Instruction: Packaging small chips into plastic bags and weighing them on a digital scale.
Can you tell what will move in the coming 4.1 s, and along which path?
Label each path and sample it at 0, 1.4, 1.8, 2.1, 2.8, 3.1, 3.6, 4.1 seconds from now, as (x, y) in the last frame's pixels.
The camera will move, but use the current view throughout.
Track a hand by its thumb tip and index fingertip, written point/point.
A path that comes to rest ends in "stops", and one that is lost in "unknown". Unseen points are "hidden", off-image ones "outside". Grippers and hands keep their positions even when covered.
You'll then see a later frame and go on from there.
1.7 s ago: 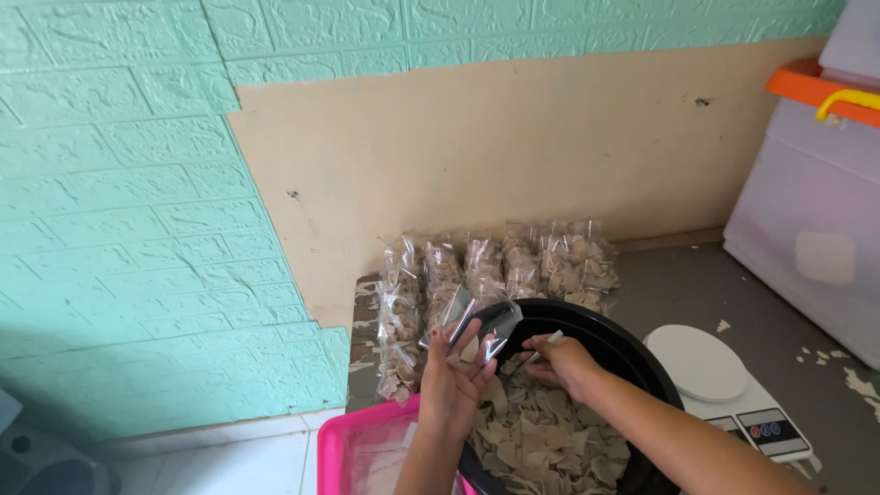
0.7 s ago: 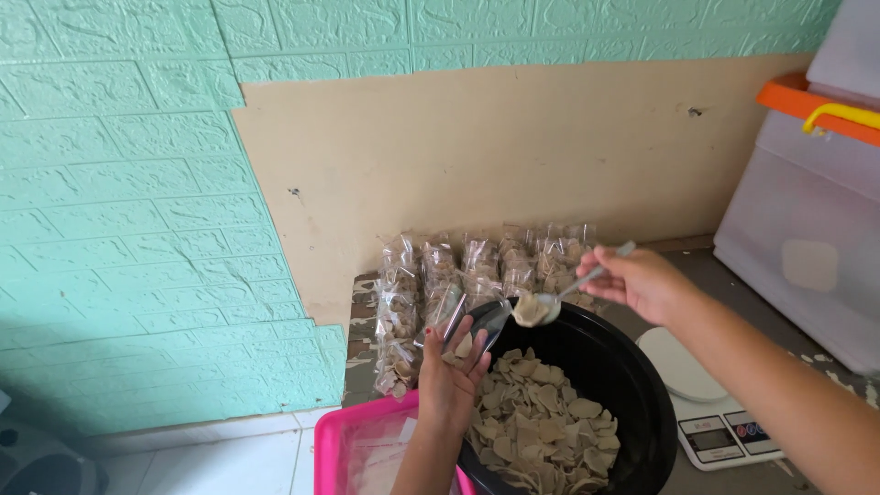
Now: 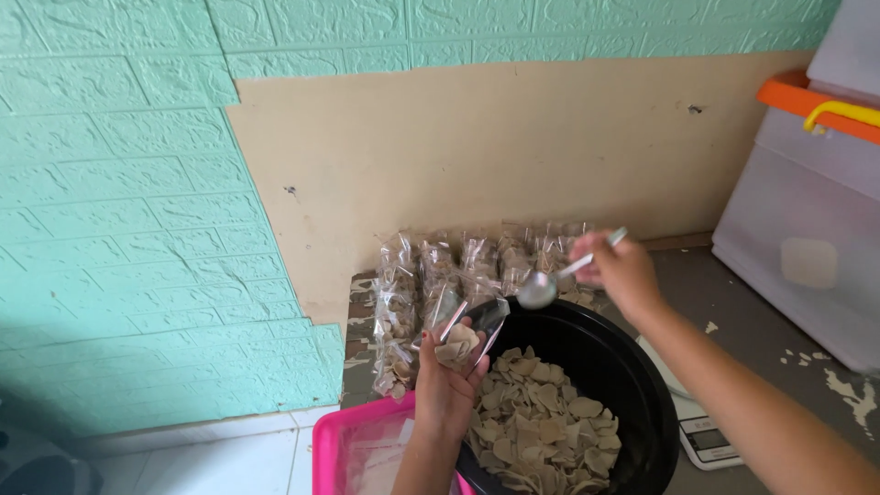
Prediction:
clear plastic bag for chips: (462, 333) (463, 332) (464, 334) (465, 339) (453, 327) (446, 338) (448, 329) (443, 330)
metal spoon: (567, 271) (520, 345) (545, 342) (582, 281) (558, 245) (549, 331) (524, 353) (516, 349)
left hand: (426, 335)/(455, 320) (427, 335)/(455, 323) (426, 337)/(457, 326) (425, 339)/(451, 327) (417, 341)/(443, 324) (428, 343)/(444, 321) (438, 339)/(445, 323) (432, 342)/(433, 321)
right hand: (591, 234)/(574, 251) (536, 318)/(522, 327) (569, 311)/(553, 316) (606, 250)/(587, 259) (591, 219)/(574, 223) (554, 300)/(542, 302) (529, 327)/(519, 338) (525, 321)/(513, 333)

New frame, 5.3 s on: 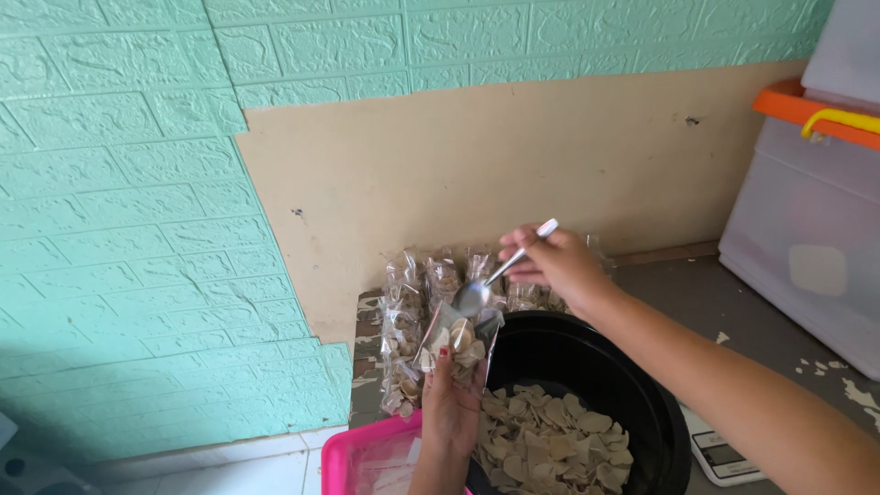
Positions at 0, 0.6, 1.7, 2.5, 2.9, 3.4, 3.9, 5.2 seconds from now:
clear plastic bag for chips: (458, 341) (446, 362) (450, 357) (449, 357) (462, 362) (467, 366) (440, 367) (444, 370)
metal spoon: (502, 269) (549, 347) (526, 365) (541, 348) (569, 291) (522, 281) (554, 315) (527, 355)
left hand: (444, 353)/(452, 337) (437, 359)/(447, 339) (433, 360)/(444, 341) (427, 357)/(442, 340) (442, 355)/(459, 338) (440, 361)/(464, 340) (424, 374)/(432, 350) (434, 372)/(444, 352)
right hand: (520, 238)/(505, 244) (545, 320)/(535, 327) (533, 338)/(521, 351) (560, 317)/(546, 326) (587, 259)/(571, 269) (541, 250)/(521, 265) (546, 286)/(538, 298) (536, 323)/(525, 336)

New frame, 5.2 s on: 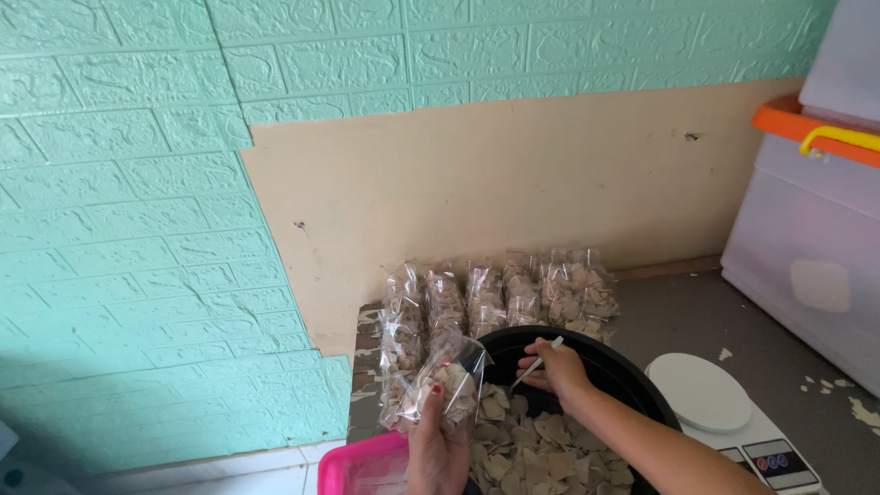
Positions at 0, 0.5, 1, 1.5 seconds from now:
clear plastic bag for chips: (445, 385) (444, 385) (457, 384) (528, 402)
metal spoon: (529, 370) (534, 346) (502, 293) hidden
left hand: (435, 388)/(446, 367) (428, 388)/(440, 368) (437, 388)/(453, 365) (498, 402)/(509, 373)
right hand: (539, 338)/(527, 351) (560, 307)/(546, 316) (521, 240)/(507, 258) (599, 387)/(570, 371)

